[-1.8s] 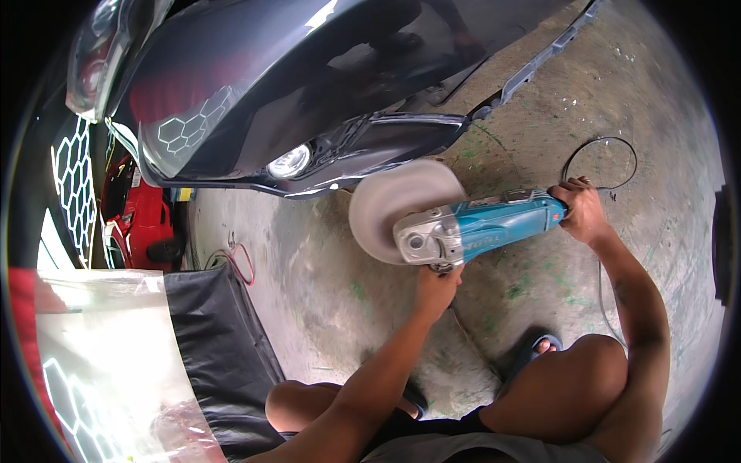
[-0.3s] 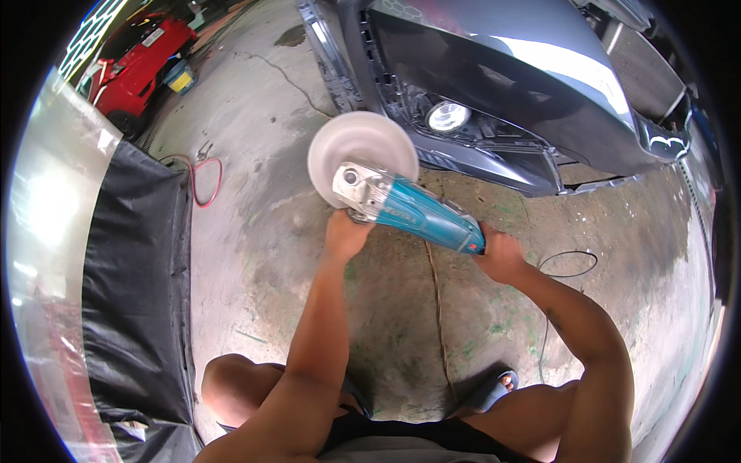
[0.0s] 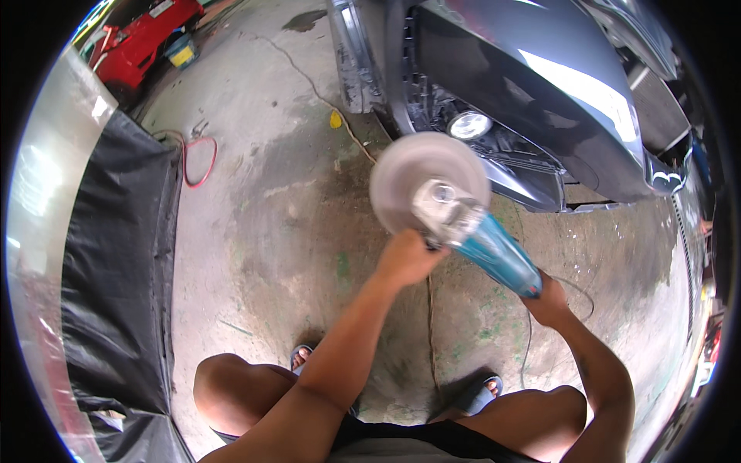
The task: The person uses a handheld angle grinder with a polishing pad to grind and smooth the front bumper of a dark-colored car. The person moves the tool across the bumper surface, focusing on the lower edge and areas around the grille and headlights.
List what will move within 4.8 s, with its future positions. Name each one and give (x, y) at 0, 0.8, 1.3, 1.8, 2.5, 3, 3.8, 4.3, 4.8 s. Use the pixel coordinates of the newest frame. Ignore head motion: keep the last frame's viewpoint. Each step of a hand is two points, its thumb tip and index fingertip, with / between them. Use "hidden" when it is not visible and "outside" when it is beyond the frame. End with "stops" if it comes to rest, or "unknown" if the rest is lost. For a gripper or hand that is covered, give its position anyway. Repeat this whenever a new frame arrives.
teal angle grinder with polishing pad: (463, 226) (442, 198) (519, 226) (463, 202) (470, 213) (540, 253) (517, 248) (425, 214) (467, 235)
left hand: (447, 250)/(433, 246) (414, 223)/(411, 239) (503, 253)/(491, 267) (440, 219)/(436, 243) (447, 256)/(443, 256) (523, 290)/(513, 290) (494, 283)/(480, 274) (412, 235)/(402, 230) (456, 257)/(450, 245)
right hand: (524, 294)/(530, 274) (509, 296)/(514, 282) (559, 334)/(567, 331) (533, 307)/(540, 294) (536, 311)/(539, 300) (578, 334)/(582, 322) (560, 315)/(562, 302) (510, 260)/(512, 242) (546, 270)/(547, 257)

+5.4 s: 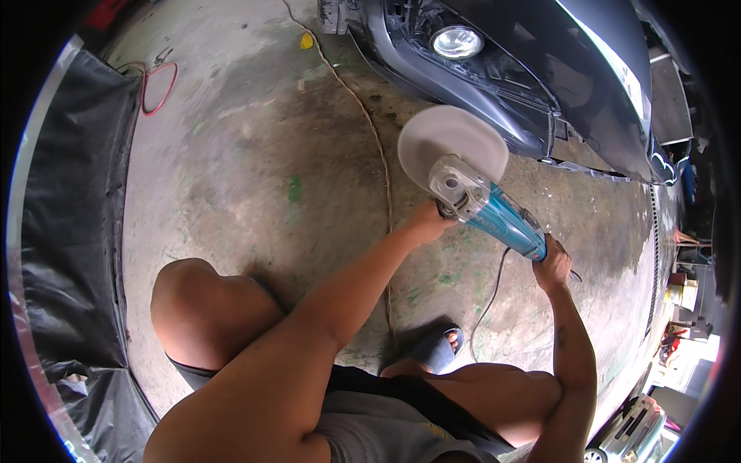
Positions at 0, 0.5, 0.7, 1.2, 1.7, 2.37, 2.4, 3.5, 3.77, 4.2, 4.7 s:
teal angle grinder with polishing pad: (475, 196) (393, 135) (386, 127) (465, 183) (430, 161) (425, 153) (432, 157) (382, 119) (410, 142) (470, 181) (401, 138)
left hand: (458, 222)/(451, 207) (382, 164)/(372, 157) (376, 152)/(368, 149) (447, 210)/(439, 200) (417, 188)/(410, 179) (410, 183)/(402, 175) (417, 189)/(409, 180) (370, 146)/(364, 143) (396, 170)/(388, 164) (450, 208)/(446, 195) (391, 166)/(382, 155)
right hand: (540, 255)/(542, 242) (490, 191)/(492, 172) (485, 182)/(488, 164) (538, 241)/(540, 227) (513, 220)/(515, 203) (514, 209)/(516, 193) (518, 216)/(520, 200) (481, 178)/(484, 160) (503, 200)/(505, 181) (539, 245)/(543, 230) (496, 198)/(498, 182)

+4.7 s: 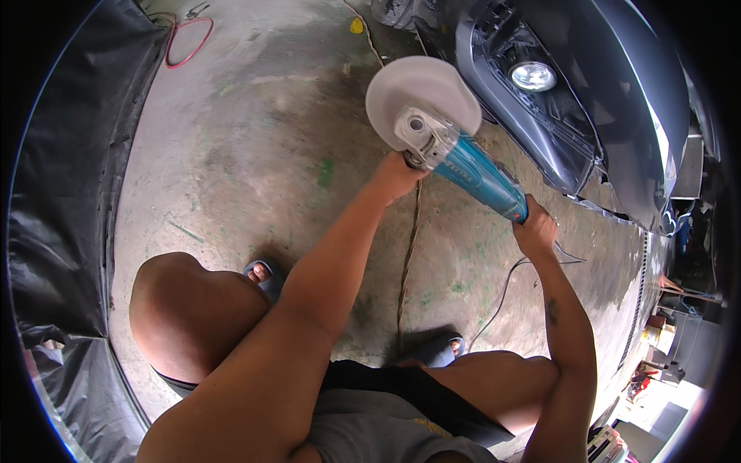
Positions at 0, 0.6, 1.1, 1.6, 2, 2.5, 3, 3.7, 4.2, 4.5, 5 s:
teal angle grinder with polishing pad: (443, 145) (466, 170) (530, 242) (462, 173) (453, 160) (533, 237) (538, 229) (545, 242) (524, 213) (509, 199) (553, 237)
left hand: (431, 170)/(421, 157) (448, 196)/(439, 186) (515, 262)/(506, 252) (449, 200)/(424, 190) (444, 183)/(433, 173) (527, 264)/(517, 254) (528, 253)/(526, 241) (540, 270)/(529, 263) (524, 248)/(506, 242) (509, 231)/(484, 229) (544, 265)/(538, 253)
right hand: (519, 220)/(524, 205) (536, 236)/(539, 221) (551, 298)/(556, 288) (498, 248)/(506, 231) (506, 231)/(513, 214) (551, 292)/(556, 279) (572, 294)/(579, 281) (555, 299)/(563, 286) (532, 267)/(540, 257) (550, 268)/(556, 255) (584, 311)/(592, 301)

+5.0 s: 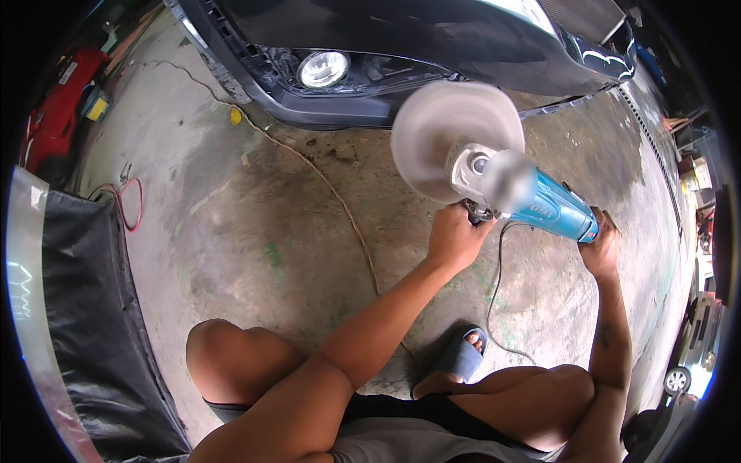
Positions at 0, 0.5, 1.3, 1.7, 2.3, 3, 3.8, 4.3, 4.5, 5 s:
teal angle grinder with polishing pad: (496, 182) (423, 173) (464, 180) (389, 157) (481, 171) (345, 135) (328, 172) (330, 170) (324, 158) (375, 182)
left hand: (495, 219)/(484, 210) (421, 203)/(407, 210) (459, 215)/(449, 209) (396, 205)/(379, 226) (483, 228)/(463, 232) (330, 180)/(327, 201) (326, 211)/(325, 216) (321, 202)/(316, 194) (317, 190)/(309, 195) (367, 210)/(360, 207)
right hand: (586, 231)/(588, 214) (532, 211)/(531, 191) (563, 221)/(563, 200) (507, 208)/(506, 192) (568, 242)/(571, 222) (491, 202)/(492, 181) (460, 182)/(454, 161) (454, 188)/(448, 166) (452, 180)/(446, 156) (489, 201)/(481, 177)

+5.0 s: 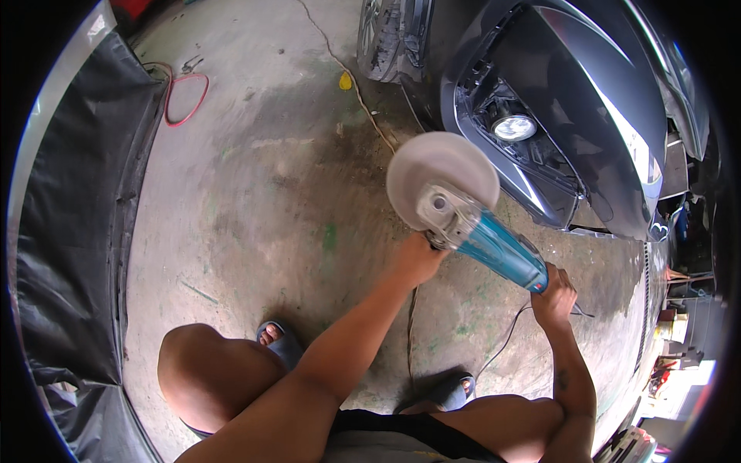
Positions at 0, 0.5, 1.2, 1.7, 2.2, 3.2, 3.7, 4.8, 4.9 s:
teal angle grinder with polishing pad: (467, 225) (450, 213) (464, 212) (468, 215) (452, 214) (468, 247) (522, 279) (547, 280) (542, 276)
left hand: (452, 245)/(440, 237) (436, 235)/(425, 227) (447, 236)/(437, 232) (436, 232)/(425, 232) (434, 232)/(422, 225) (455, 270)/(444, 270) (513, 303)/(505, 299) (539, 308)/(528, 308) (536, 309)/(524, 308)
right hand: (541, 283)/(545, 264) (529, 270)/(531, 252) (542, 266)/(544, 246) (490, 295)/(512, 269) (493, 284)/(505, 264) (514, 297)/(517, 278) (561, 327)/(565, 310) (558, 337)/(563, 320) (548, 337)/(553, 317)

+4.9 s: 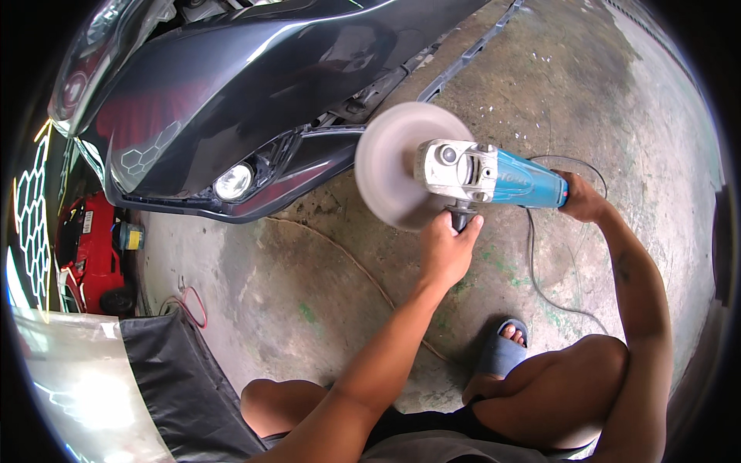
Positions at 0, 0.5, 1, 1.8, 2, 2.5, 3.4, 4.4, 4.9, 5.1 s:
teal angle grinder with polishing pad: (465, 171) (428, 206) (398, 204) (413, 195) (397, 206) (358, 233) (400, 215) (425, 194) (396, 206) (359, 223)
left hand: (478, 219)/(467, 229) (457, 258)/(441, 255) (428, 259)/(414, 253) (438, 246)/(426, 257) (419, 251)/(410, 256) (371, 268)/(367, 276) (408, 252)/(397, 259) (428, 227)/(424, 226) (400, 239)/(395, 242) (364, 257)/(358, 263)
right hand: (560, 206)/(544, 179) (525, 229)/(506, 206) (506, 220)/(489, 201) (510, 213)/(499, 192) (496, 202)/(488, 185) (475, 208)/(458, 188) (500, 208)/(489, 187) (544, 208)/(529, 166) (511, 221)/(499, 182) (475, 230)/(468, 200)

